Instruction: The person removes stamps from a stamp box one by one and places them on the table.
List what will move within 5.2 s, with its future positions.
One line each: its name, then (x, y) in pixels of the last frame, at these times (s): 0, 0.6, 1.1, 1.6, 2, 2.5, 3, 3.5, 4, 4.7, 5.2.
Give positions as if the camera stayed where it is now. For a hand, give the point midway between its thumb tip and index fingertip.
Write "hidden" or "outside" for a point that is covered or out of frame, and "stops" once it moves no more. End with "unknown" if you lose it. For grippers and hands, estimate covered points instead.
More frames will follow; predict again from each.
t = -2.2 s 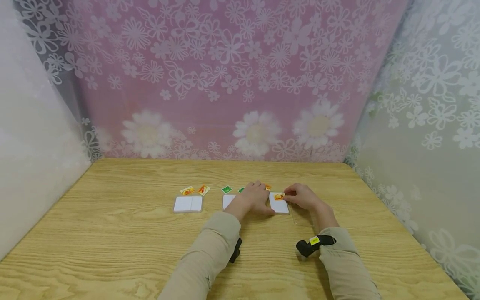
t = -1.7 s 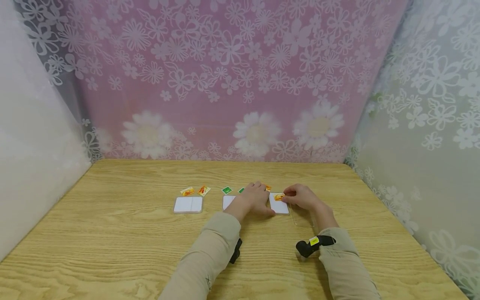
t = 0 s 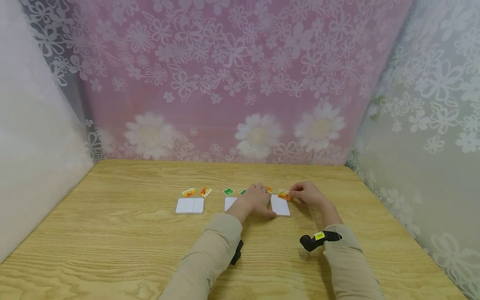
clear plastic box lid: (303, 212) (303, 212) (303, 212) (303, 212) (303, 212) (303, 212) (303, 212) (302, 213) (302, 210) (289, 205) (281, 203)
left hand: (278, 206) (278, 207) (277, 207) (277, 207) (274, 207) (290, 204) (302, 214) (301, 224) (305, 213) (291, 206) (284, 203)
right hand: (294, 193) (294, 187) (292, 190) (293, 190) (298, 183) (306, 200) (310, 215) (308, 217) (309, 209) (296, 206) (288, 203)

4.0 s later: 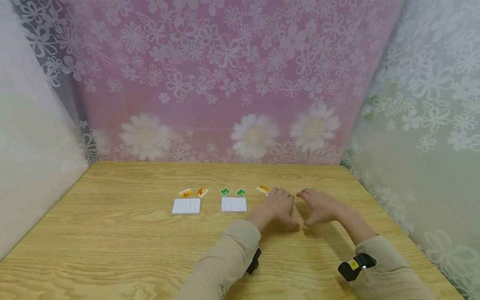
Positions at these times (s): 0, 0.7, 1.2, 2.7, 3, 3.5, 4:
clear plastic box lid: (298, 209) (285, 204) (277, 202) stops
left hand: (301, 212) (287, 206) (280, 202) stops
right hand: (305, 208) (292, 205) (284, 203) (283, 204) (282, 203) (282, 204) (286, 206)

